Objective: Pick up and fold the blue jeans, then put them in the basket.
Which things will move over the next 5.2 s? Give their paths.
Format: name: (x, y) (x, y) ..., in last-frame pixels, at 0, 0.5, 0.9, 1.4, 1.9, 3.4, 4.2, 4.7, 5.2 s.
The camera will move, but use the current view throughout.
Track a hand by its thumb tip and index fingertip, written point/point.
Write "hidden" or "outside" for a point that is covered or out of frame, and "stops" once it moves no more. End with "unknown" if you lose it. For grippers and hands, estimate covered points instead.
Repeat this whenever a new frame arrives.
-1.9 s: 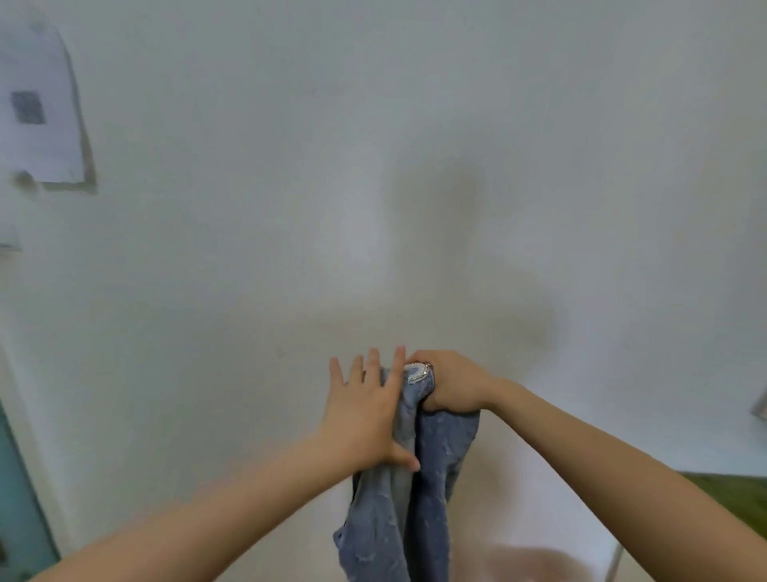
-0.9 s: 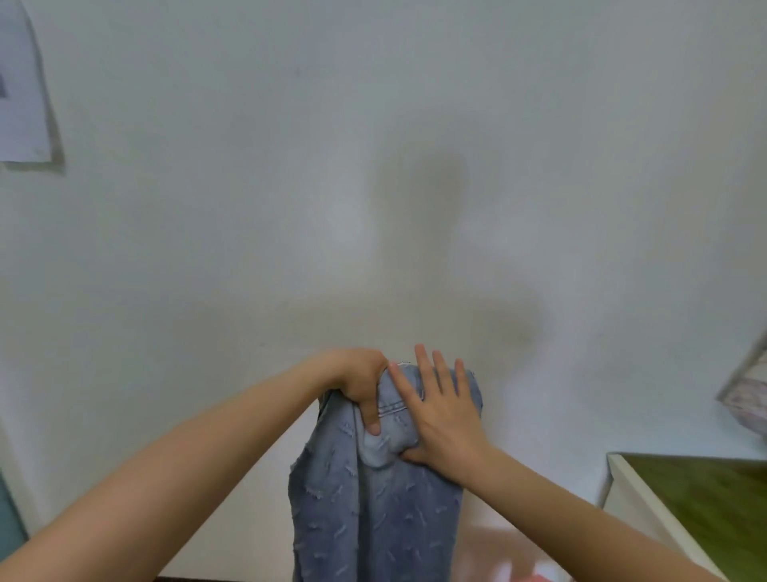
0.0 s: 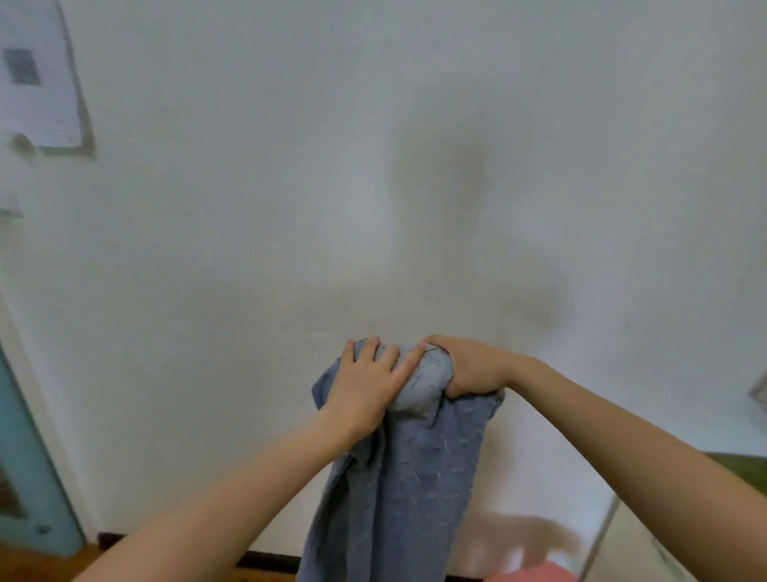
blue textured jeans: (407, 462) (409, 464) (409, 453) (417, 466) (417, 479) (408, 487) (425, 467) (431, 461) (418, 478)
left hand: (376, 402)/(410, 344) (391, 400)/(409, 356) (406, 409)/(417, 322) (392, 413)/(427, 358) (404, 402)/(418, 349) (387, 407)/(401, 365) (386, 424)/(420, 367) (391, 422)/(423, 370) (397, 438)/(414, 389)
right hand: (444, 396)/(417, 354) (424, 442)/(434, 343) (448, 393)/(436, 352) (452, 416)/(430, 378) (425, 450)/(436, 353) (426, 451)/(431, 354) (451, 411)/(442, 369) (450, 423)/(435, 378) (456, 456)/(443, 378)

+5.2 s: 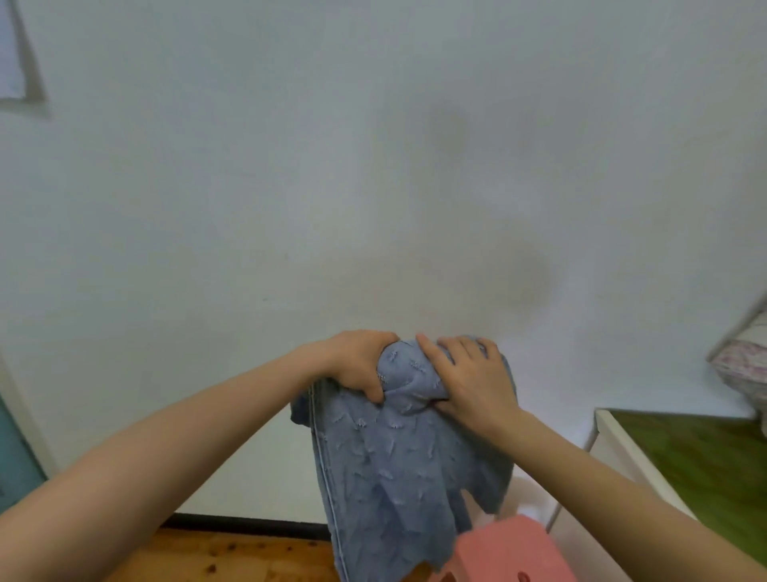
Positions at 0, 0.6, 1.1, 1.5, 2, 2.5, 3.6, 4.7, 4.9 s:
blue textured jeans: (401, 438) (421, 433) (396, 423) (389, 422) (401, 414) (416, 404) (402, 364) (389, 420) (388, 438)
left hand: (382, 400)/(398, 355) (395, 394)/(403, 312) (384, 385)/(387, 336) (373, 397)/(389, 365) (401, 429)/(396, 329) (373, 378)/(391, 354) (315, 334)/(384, 378) (315, 419)/(331, 396) (303, 425)/(330, 421)
right hand: (438, 417)/(427, 343) (428, 385)/(433, 344) (424, 442)/(411, 335) (425, 404)/(396, 364) (421, 382)/(402, 330) (428, 394)/(411, 341) (448, 361)/(443, 334) (447, 407)/(435, 399) (448, 432)/(433, 415)

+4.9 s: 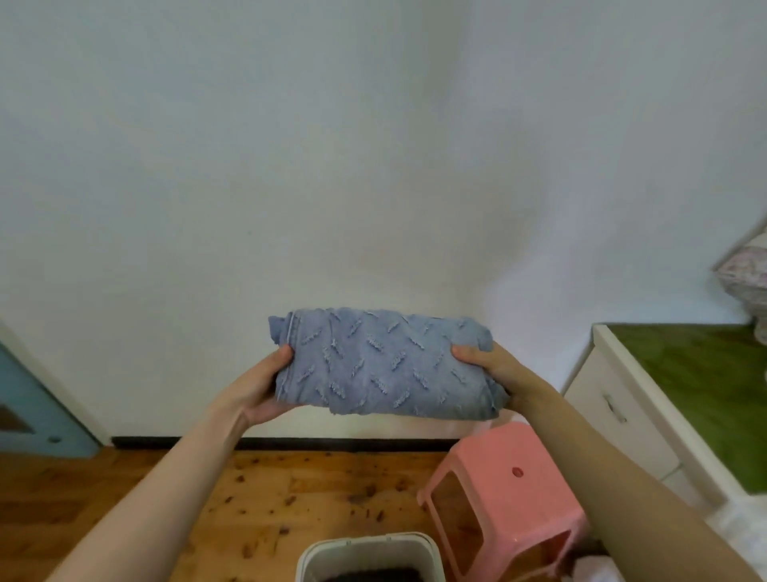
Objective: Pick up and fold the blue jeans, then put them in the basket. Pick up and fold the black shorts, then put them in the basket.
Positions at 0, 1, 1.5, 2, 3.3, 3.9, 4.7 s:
blue textured jeans: (386, 364) (375, 562) outside outside outside stops
left hand: (297, 357)/(326, 351) (331, 561)/(338, 565) outside outside (419, 574)/(417, 546) outside outside
right hand: (448, 354)/(432, 340) (411, 557)/(408, 546) outside outside (423, 573)/(427, 554) outside outside

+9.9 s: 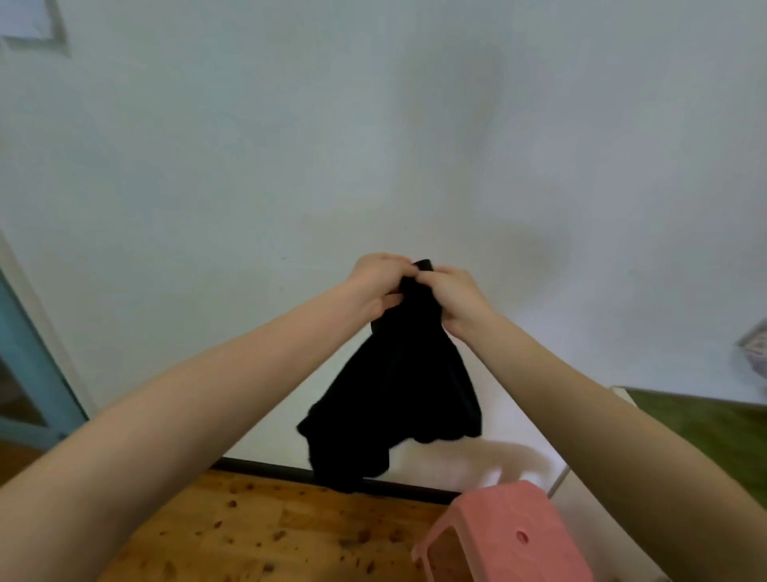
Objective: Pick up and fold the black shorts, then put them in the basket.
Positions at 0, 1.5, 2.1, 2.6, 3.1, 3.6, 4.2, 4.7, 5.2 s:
black shorts: (395, 384) (392, 412) (434, 437) (395, 419) (409, 401) (416, 427) (383, 429) (431, 435) (407, 419)
left hand: (412, 276)/(413, 267) (398, 339)/(402, 347) (400, 394)/(422, 375) (398, 348)/(411, 361) (431, 332)/(398, 318) (391, 394)/(412, 379) (424, 384)/(412, 391) (395, 408)/(413, 352) (391, 387)/(398, 359)
right hand: (412, 278)/(411, 281) (437, 364)/(412, 338) (458, 385)/(450, 381) (426, 386)/(432, 316) (437, 356)/(425, 344) (464, 392)/(450, 383) (423, 403)/(409, 356) (439, 409)/(433, 404) (440, 422)/(429, 387)

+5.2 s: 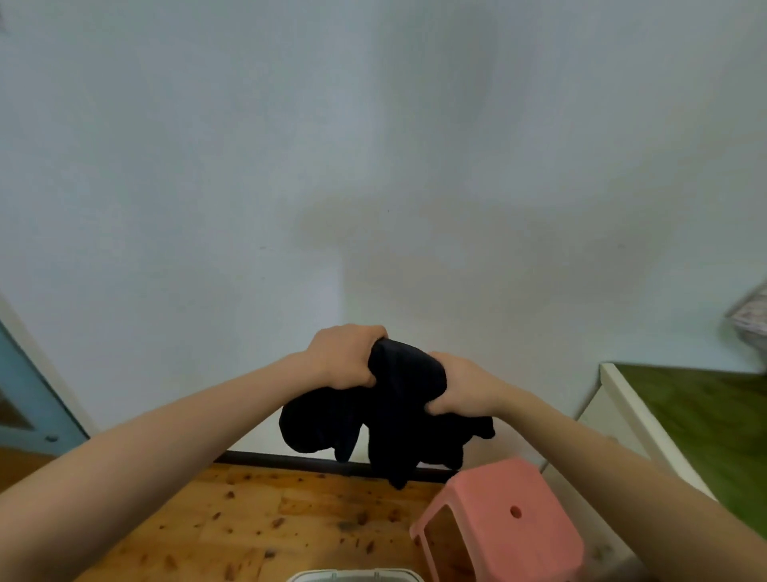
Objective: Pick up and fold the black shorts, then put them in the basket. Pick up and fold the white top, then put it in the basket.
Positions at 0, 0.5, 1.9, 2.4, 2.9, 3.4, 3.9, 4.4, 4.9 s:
black shorts: (393, 410) (402, 380) (393, 391) (390, 455) (379, 546) outside outside outside outside
left hand: (376, 379)/(382, 348) (368, 384)/(337, 377) (360, 371)/(351, 354) (343, 433)/(337, 432) (341, 535)/(338, 528) outside outside outside (362, 576)/(368, 558)
right hand: (428, 411)/(416, 376) (440, 375)/(438, 365) (445, 362)/(429, 372) (430, 447)/(426, 430) (414, 548)/(413, 522) outside outside outside outside/(396, 572)

